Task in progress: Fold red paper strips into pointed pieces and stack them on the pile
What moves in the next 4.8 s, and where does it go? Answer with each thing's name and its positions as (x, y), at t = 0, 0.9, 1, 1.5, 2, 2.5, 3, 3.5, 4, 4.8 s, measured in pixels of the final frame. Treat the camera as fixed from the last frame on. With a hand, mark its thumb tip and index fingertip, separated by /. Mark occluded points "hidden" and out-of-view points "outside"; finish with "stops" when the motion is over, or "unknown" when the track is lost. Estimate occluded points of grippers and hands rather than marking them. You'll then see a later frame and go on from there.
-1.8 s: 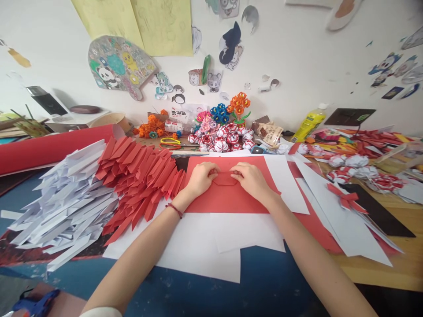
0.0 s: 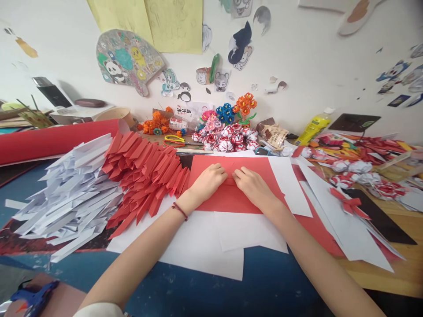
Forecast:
left hand: (225, 180)/(223, 182) (220, 180)/(226, 180) (221, 180)/(226, 180) (220, 179)/(224, 179) (221, 174)/(218, 176) (221, 184)/(220, 179) (224, 182)/(218, 184) (223, 179)/(220, 181) stops
right hand: (241, 178)/(239, 185) (244, 179)/(236, 180) (243, 179)/(234, 179) (239, 178)/(233, 179) (248, 178)/(236, 173) (250, 181)/(239, 171) (240, 184)/(239, 180) (238, 180)/(237, 182) (237, 179)/(240, 182) (236, 179)/(241, 183)

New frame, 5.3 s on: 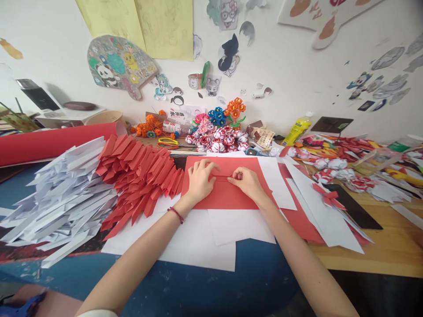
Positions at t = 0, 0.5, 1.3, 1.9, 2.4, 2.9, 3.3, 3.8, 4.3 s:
folded red paper strip: (221, 174) (222, 175) (223, 176) (223, 176) (223, 178) (223, 179) (225, 176) (217, 180) (214, 185)
left hand: (213, 177)/(219, 171) (206, 179)/(214, 183) (219, 174)/(216, 174) (215, 176)/(213, 179) (215, 181)/(212, 183) (220, 180)/(214, 183) (216, 177)/(216, 179) unknown
right hand: (229, 179)/(235, 179) (230, 180)/(234, 179) (228, 178)/(230, 174) (232, 176)/(230, 182) (228, 181)/(227, 180) (230, 179)/(228, 184) (235, 175)/(232, 182) (229, 177)/(228, 187) (225, 182)/(228, 195)

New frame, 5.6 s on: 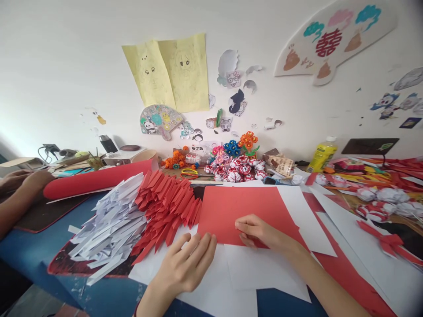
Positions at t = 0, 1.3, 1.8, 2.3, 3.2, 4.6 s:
folded red paper strip: (229, 228) (227, 227) (231, 213) (241, 201) (239, 186) (236, 183)
left hand: (204, 253)/(215, 241) (143, 186)/(139, 189) (204, 198)/(202, 204) (239, 203)/(232, 199) (238, 191)/(235, 182) (226, 190)/(228, 184)
right hand: (236, 224)/(249, 237) (236, 222)/(238, 234) (240, 209)/(243, 221) (247, 198)/(244, 204) (244, 187)/(243, 185) (236, 183)/(236, 191)

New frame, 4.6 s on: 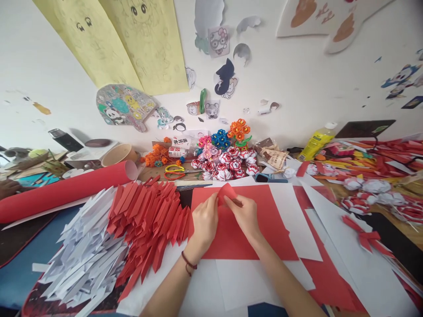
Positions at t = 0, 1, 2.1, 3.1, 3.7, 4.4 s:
folded red paper strip: (226, 194) (233, 191) (229, 207) (231, 211) (227, 210) (226, 214)
left hand: (215, 203)/(217, 194) (222, 209)/(233, 195) (230, 206)/(235, 202) (228, 205)/(223, 219) (227, 205)/(229, 203) (225, 202)/(224, 200)
right hand: (226, 197)/(226, 204) (236, 191)/(231, 199) (231, 196)/(228, 200) (232, 198)/(234, 204) stops

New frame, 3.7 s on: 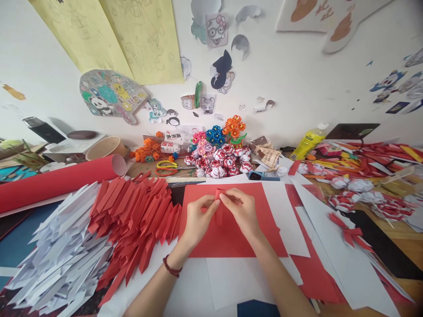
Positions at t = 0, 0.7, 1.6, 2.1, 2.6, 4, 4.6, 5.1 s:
folded red paper strip: (219, 207) (218, 211) (220, 218) (223, 215) (226, 213) (231, 196) (217, 203) (218, 203)
left hand: (220, 202)/(222, 200) (217, 199)/(216, 197) (215, 197)/(211, 207) (220, 201)/(216, 212) (224, 204)/(219, 215) (228, 208)/(227, 222) (215, 198)/(215, 201) (207, 195)/(209, 197)
right hand: (222, 195)/(221, 197) (222, 196)/(219, 198) (220, 198)/(222, 207) (223, 196)/(225, 204) (226, 194)/(227, 200) (238, 187)/(226, 188) (216, 202)/(213, 196) (219, 201)/(213, 203)

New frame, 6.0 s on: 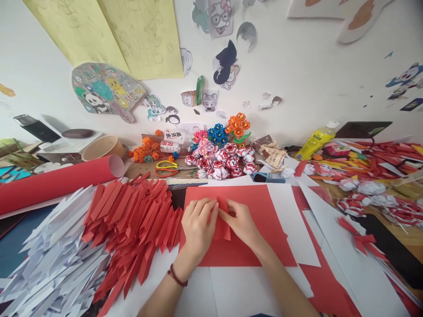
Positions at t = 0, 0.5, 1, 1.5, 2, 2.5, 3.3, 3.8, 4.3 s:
folded red paper strip: (223, 219) (222, 216) (224, 218) (224, 220) (225, 226) (226, 232) (226, 229) stops
left hand: (214, 207)/(217, 204) (214, 202)/(214, 203) (215, 201)/(216, 203) (215, 202)/(215, 203) (218, 205)/(217, 207) (216, 208)/(217, 211) (216, 207)/(215, 214) (216, 207)/(214, 215) (214, 206)/(211, 218)
right hand: (218, 208)/(220, 215) (217, 206)/(219, 214) (218, 206)/(218, 213) (219, 208)/(224, 219) (220, 210)/(227, 223) (220, 215)/(235, 230) (219, 214)/(236, 225) (220, 215)/(226, 222) (220, 214)/(223, 220)

